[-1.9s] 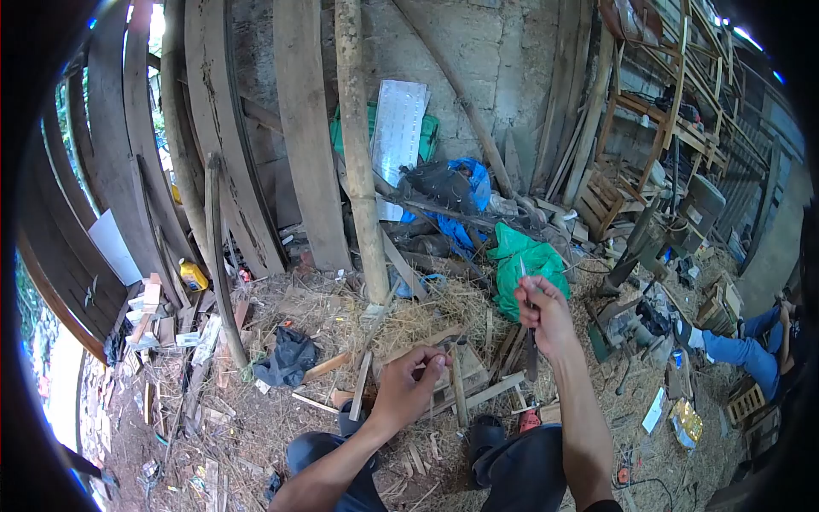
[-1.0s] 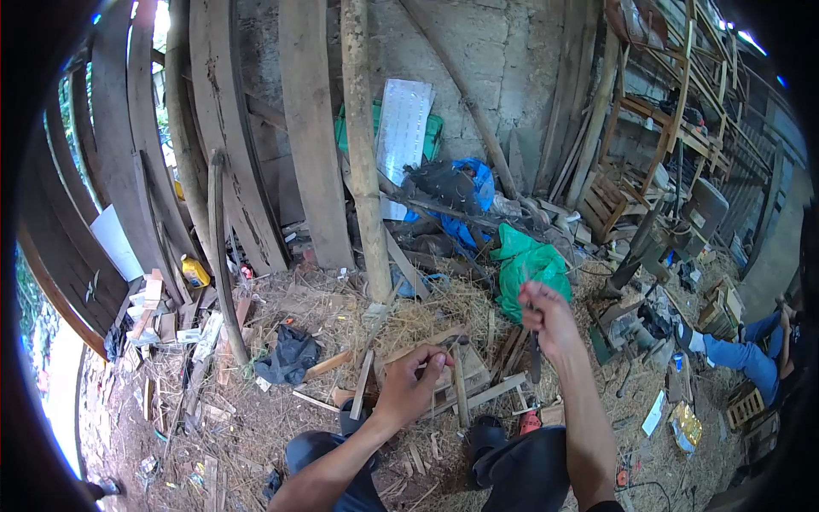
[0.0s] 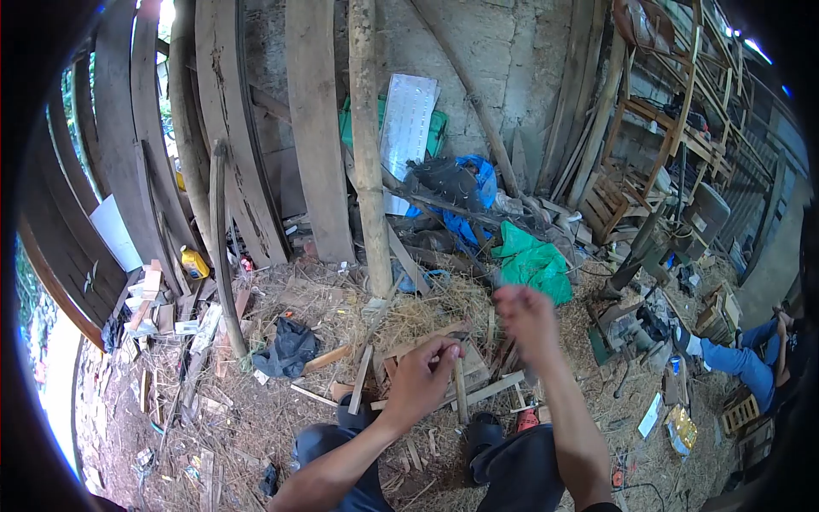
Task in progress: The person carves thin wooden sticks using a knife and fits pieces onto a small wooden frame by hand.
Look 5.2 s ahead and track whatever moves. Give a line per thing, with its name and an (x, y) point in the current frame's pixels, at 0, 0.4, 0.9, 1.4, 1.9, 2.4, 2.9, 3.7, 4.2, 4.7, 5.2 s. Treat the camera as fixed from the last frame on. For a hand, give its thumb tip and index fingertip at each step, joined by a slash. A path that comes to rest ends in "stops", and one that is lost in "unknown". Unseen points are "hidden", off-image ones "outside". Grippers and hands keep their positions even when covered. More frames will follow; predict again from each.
carving knife with dark handle: (514, 330) (482, 343) (515, 335) (517, 334) (472, 346) (528, 329) (494, 342) (529, 324) (559, 316) (530, 317) (526, 323)
thin wooden stick: (458, 346) (453, 338) (452, 342) (452, 344) (445, 336) (466, 334) (458, 337) (472, 333) (462, 344) (482, 332) (475, 329)
left hand: (453, 346)/(459, 345) (445, 345)/(454, 351) (447, 347)/(453, 354) (446, 353)/(448, 353) (439, 344)/(440, 342) (446, 352)/(447, 349) (445, 351)/(446, 343) (449, 359)/(449, 351) (453, 357)/(452, 351) (457, 359)/(457, 355) (446, 355)/(449, 353)
right hand: (496, 299)/(492, 304) (471, 318)/(462, 320) (512, 294)/(500, 295) (518, 288)/(512, 277) (456, 330)/(452, 304) (523, 286)/(511, 295) (481, 306)/(475, 315) (529, 283)/(521, 291) (576, 274)/(570, 272) (530, 280)/(520, 286) (523, 289)/(510, 288)

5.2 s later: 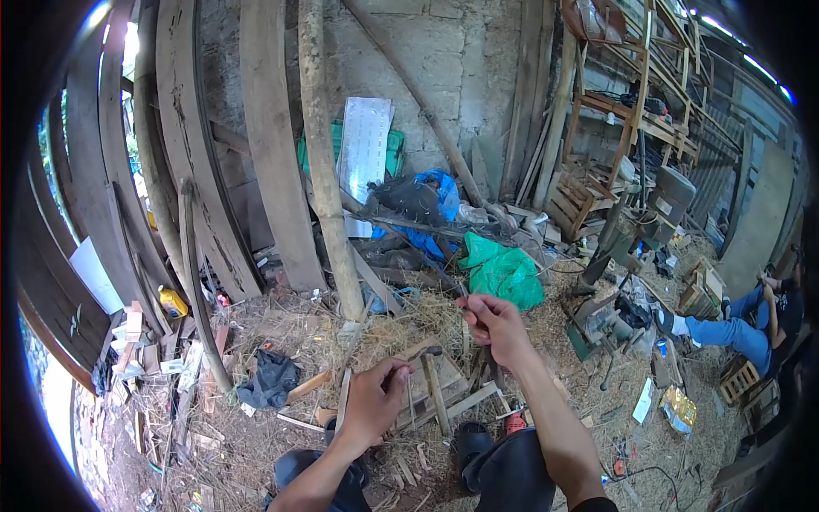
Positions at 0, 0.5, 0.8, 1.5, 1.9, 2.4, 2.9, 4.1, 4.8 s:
carving knife with dark handle: (481, 333) (500, 330) (488, 333) (437, 369) (468, 344) (486, 335) (470, 361) (514, 325) (466, 348)
thin wooden stick: (430, 344) (409, 367) (429, 346) (405, 354) (410, 357) (417, 360) (414, 359) (411, 373) (401, 358)
left hand: (404, 372)/(407, 369) (397, 374)/(400, 374) (406, 374)/(406, 373) (398, 362)/(400, 361) (400, 373)/(402, 371) (404, 375)/(404, 374) (403, 371)/(405, 370) (405, 376)/(407, 377) (390, 371)/(389, 368)
right hand: (473, 300)/(462, 301) (495, 291)/(484, 294) (480, 294)/(471, 298) (415, 341)/(405, 340) (461, 304)/(450, 312) (476, 301)/(467, 306) (441, 327)/(436, 337) (514, 283)/(507, 285) (453, 311)/(445, 316)

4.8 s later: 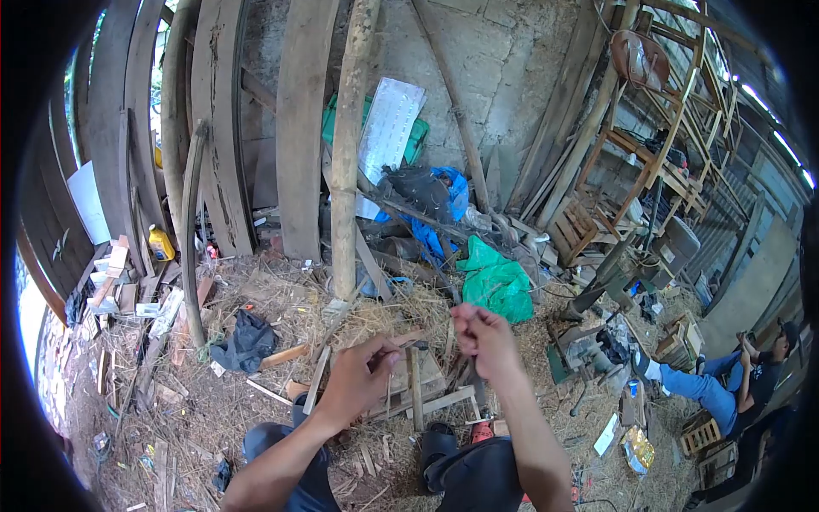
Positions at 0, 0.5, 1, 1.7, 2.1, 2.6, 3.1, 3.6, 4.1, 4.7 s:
carving knife with dark handle: (471, 348) (463, 354) (491, 347) (450, 361) (495, 339) (481, 348) (481, 351) (477, 347) (489, 339) (496, 344)
thin wooden stick: (407, 347) (415, 347) (425, 351) (417, 339) (426, 343) (427, 339) (399, 345) (424, 345) (419, 348) (392, 352)
right hand: (466, 309)/(456, 313) (461, 315)/(449, 318) (485, 308)/(476, 311) (437, 325)/(422, 328) (491, 304)/(480, 309) (472, 308)/(462, 313) (481, 314)/(467, 314) (471, 308)/(460, 316) (495, 301)/(484, 303) (502, 303)/(492, 308)

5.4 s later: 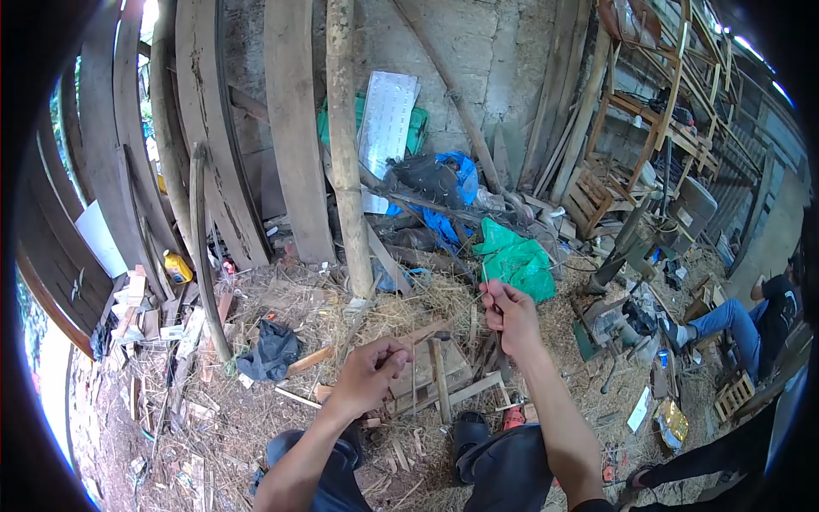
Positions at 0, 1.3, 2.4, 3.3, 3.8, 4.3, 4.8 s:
carving knife with dark handle: (495, 323) (450, 361) (450, 365) (483, 351) (528, 326) (476, 343) (479, 350)
thin wooden stick: (422, 342) (421, 342) (424, 346) (422, 351) (414, 363) (426, 330) (394, 324)
left hand: (404, 355)/(407, 357) (414, 349)/(413, 347) (417, 350)/(420, 359) (413, 357)/(418, 363) (408, 363)/(409, 368) (406, 325)/(410, 322) (344, 296)/(353, 299)
right hand: (491, 285)/(477, 290) (438, 323)/(427, 329) (434, 336)/(423, 343) (473, 309)/(460, 316) (528, 281)/(515, 286) (447, 323)/(450, 318) (449, 331)/(444, 332)

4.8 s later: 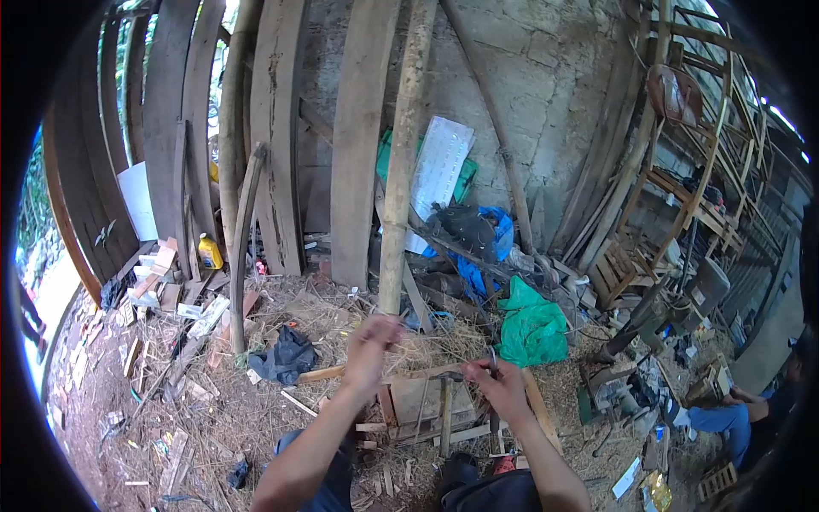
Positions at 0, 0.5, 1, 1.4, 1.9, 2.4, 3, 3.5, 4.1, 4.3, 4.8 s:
carving knife with dark handle: (495, 388) (523, 375) (515, 375) (499, 385) (485, 387) (488, 390) (505, 384) (475, 400) (484, 397) (502, 389) (485, 392)
thin wooden stick: (429, 352) (409, 350) (450, 372) (444, 362) (460, 370) (455, 369) (469, 372) (449, 371) (470, 364) (458, 373) (459, 373)
left hand: (392, 320)/(398, 324) (397, 346)/(400, 344) (441, 381)/(440, 379) (436, 364)/(435, 362) (450, 380)/(446, 377) (445, 381)/(442, 378) (448, 389)/(446, 384) (442, 379)/(441, 375) (447, 384)/(447, 378) stops
right hand: (474, 367)/(469, 367) (535, 339)/(530, 341) (517, 344)/(514, 346) (489, 357)/(477, 351) (476, 361)/(466, 367) (477, 361)/(465, 364) (500, 351)/(489, 356) (465, 367)/(454, 372) (474, 364)/(462, 369) (497, 350)/(487, 354) (477, 364)/(468, 361)

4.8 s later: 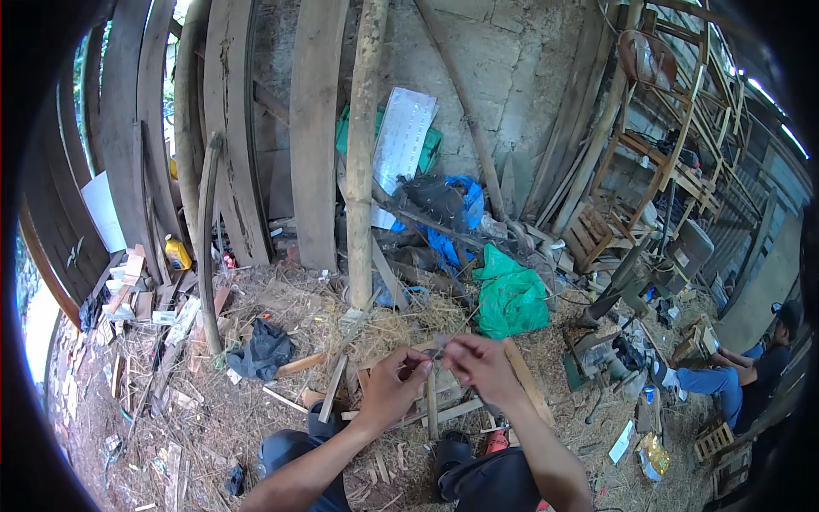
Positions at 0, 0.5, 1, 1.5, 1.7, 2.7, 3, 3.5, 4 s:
carving knife with dark handle: (467, 375) (478, 369) (463, 375) (491, 360) (494, 360) (472, 379) (471, 372) (468, 373) (486, 361)
thin wooden stick: (436, 356) (454, 345) (442, 342) (435, 360) (442, 352) (439, 358) (442, 354) (434, 354) (450, 358)
right hand: (455, 345)/(445, 342) (462, 338)/(452, 345) (452, 339)/(444, 347) (484, 323)/(475, 324) (497, 321)/(485, 321) (457, 344)/(445, 349) (456, 340)/(447, 345) (458, 344)/(445, 340) (478, 326)/(467, 331)

